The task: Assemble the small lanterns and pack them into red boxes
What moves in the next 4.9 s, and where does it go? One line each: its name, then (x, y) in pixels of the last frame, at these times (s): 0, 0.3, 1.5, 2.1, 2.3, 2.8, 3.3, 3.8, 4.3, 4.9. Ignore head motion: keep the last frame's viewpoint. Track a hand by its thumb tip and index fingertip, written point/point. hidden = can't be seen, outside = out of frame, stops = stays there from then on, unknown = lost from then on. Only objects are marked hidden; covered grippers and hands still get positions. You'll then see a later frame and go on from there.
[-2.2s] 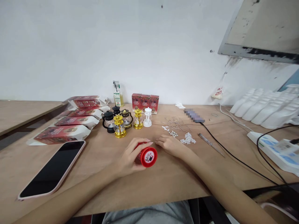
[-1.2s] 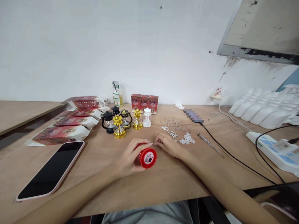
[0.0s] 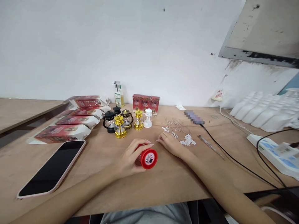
red mini lantern: (146, 157) (145, 154) (145, 154) (145, 154) (145, 151) (143, 149) (143, 150) (145, 159) (148, 158) (139, 151)
silver button battery: hidden hidden hidden hidden (160, 136) (147, 149) (147, 150) hidden hidden hidden
left hand: (149, 164)/(153, 146) (147, 159)/(150, 143) (148, 160)/(150, 144) (147, 159)/(150, 145) (144, 156)/(147, 142) (145, 154)/(147, 142) (144, 155)/(147, 142) (148, 163)/(152, 148) (150, 162)/(153, 147) (144, 155)/(143, 150)
right hand: (158, 140)/(159, 142) (159, 136)/(158, 139) (166, 137)/(165, 137) (164, 137)/(166, 140) (161, 136)/(163, 138) (149, 148)/(150, 151) (150, 149)/(149, 151) (147, 160)/(148, 149) (159, 151)/(157, 142) (171, 125)/(174, 140)

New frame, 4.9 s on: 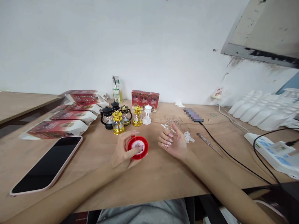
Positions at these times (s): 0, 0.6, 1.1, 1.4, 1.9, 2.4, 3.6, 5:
red mini lantern: (137, 147) (140, 147) (139, 143) (139, 144) (140, 145) (142, 149) stops
left hand: (143, 152)/(142, 147) (141, 153)/(146, 145) (141, 150)/(143, 143) (141, 151)/(142, 142) (142, 153)/(141, 146) (144, 155)/(144, 138) (146, 156)/(147, 141) (147, 155)/(148, 142)
right hand: (171, 122)/(173, 137) (174, 123)/(175, 138) (174, 121)/(174, 138) (170, 122)/(172, 138) (150, 144)/(159, 150) (172, 128)/(170, 128) (152, 149)/(151, 152) (148, 149)/(152, 151)

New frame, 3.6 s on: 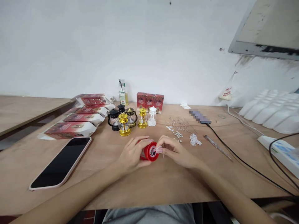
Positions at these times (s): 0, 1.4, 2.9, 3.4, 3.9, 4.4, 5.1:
white battery cover: (156, 150) (153, 153) hidden hidden hidden (151, 157) (150, 156)
right hand: (157, 151)/(156, 153) (154, 151)/(157, 152) (159, 159)/(154, 156) (162, 161)/(155, 162) (161, 159)/(159, 160) (171, 134)/(169, 131) (173, 133)/(171, 129)

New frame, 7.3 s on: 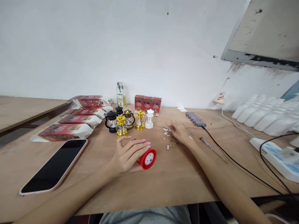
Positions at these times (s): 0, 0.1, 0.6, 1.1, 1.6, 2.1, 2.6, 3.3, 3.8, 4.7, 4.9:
red mini lantern: (144, 156) (144, 156) (145, 156) (144, 156) (145, 156) (142, 156) (140, 155) (135, 144) (136, 143) stops
white battery cover: (148, 159) (148, 159) (149, 159) (149, 158) (148, 158) (144, 157) (142, 156) (135, 145) (137, 145) stops
small white plastic tab: hidden hidden hidden hidden hidden hidden hidden (144, 143) (141, 142) (140, 146) (139, 147)
left hand: (150, 165)/(150, 148) (150, 165)/(151, 148) (150, 164)/(151, 148) (150, 164)/(151, 148) (150, 164)/(151, 147) (147, 161)/(146, 148) (149, 165)/(145, 147) (139, 143)/(136, 136) (137, 143)/(137, 137) stops
right hand: (172, 129)/(168, 128) (173, 128)/(169, 127) (169, 130)/(167, 129) (168, 129)/(168, 130) (170, 127)/(168, 127) (169, 130)/(169, 131) (167, 128)/(165, 129) (146, 143)/(146, 143) (142, 144)/(142, 142) (141, 146)/(140, 147) (140, 148)/(140, 148)

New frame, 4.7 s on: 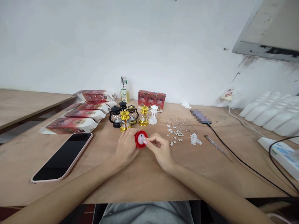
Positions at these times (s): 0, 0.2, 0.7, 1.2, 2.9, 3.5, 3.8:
small white plastic tab: (144, 141) (143, 142) (145, 142) (147, 148) hidden hidden hidden
thin wire lantern handle: hidden hidden hidden hidden (171, 121) (161, 135) (161, 135)
left hand: (140, 139)/(140, 133) (140, 139)/(141, 134) (142, 139)/(143, 134) (145, 143)/(148, 140) (138, 125)/(137, 125) (137, 129)/(139, 130) (136, 128)/(139, 129)
right hand: (144, 141)/(144, 143) (144, 143)/(143, 144) (145, 142)/(147, 146) (145, 147)/(151, 151) (170, 118)/(170, 123) (152, 146)/(160, 133) (153, 143)/(159, 135)

